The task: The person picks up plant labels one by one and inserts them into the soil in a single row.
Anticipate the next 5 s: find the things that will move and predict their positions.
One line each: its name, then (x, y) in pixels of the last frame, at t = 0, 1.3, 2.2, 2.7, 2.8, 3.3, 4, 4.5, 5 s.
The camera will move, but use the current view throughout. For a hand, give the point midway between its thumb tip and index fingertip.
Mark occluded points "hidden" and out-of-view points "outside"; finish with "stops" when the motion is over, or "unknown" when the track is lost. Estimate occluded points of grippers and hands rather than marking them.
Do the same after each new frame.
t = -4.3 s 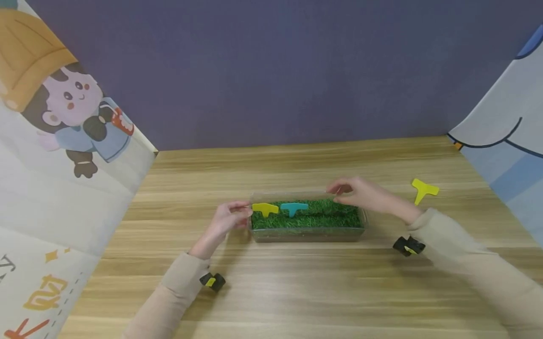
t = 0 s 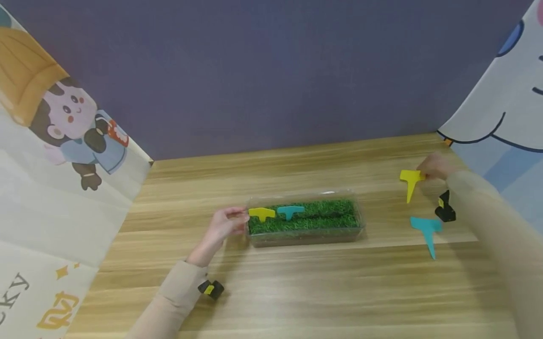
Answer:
yellow T-shaped plant label: (411, 180) (390, 156) (375, 154) (366, 156) (363, 157) (352, 165) (338, 178) (331, 186) (325, 192)
right hand: (427, 172) (403, 147) (390, 147) (382, 150) (379, 151) (367, 159) (351, 172) (344, 180) (338, 188)

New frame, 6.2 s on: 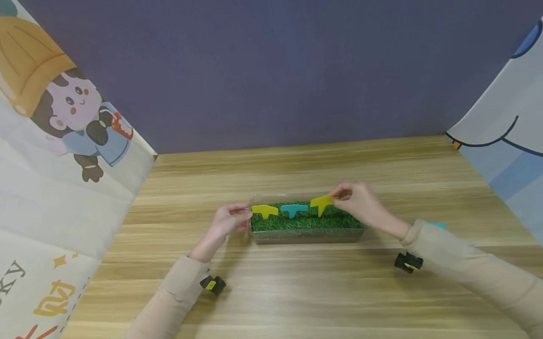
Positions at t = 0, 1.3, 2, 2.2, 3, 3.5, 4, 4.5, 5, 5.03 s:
right hand: (335, 201) (328, 214) (328, 214) (327, 213) (339, 209) (361, 204) (387, 203) (415, 211) (431, 217) (431, 218)

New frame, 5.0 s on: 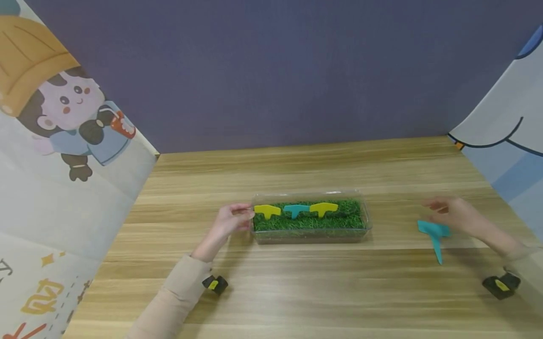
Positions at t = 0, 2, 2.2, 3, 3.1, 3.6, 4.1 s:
teal T-shaped plant label: (434, 233) hidden hidden (425, 215) (423, 212) (413, 196) (401, 183)

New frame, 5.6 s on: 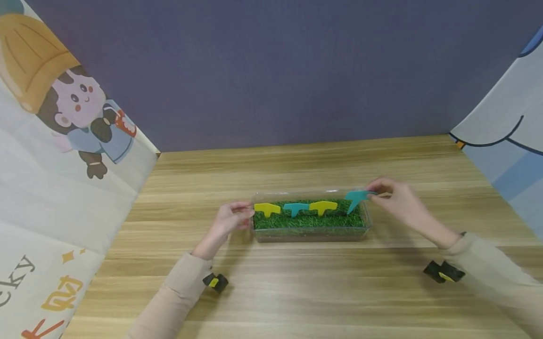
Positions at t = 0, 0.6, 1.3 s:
teal T-shaped plant label: (357, 198) (352, 203) (350, 207)
right hand: (371, 195) (365, 201) (363, 206)

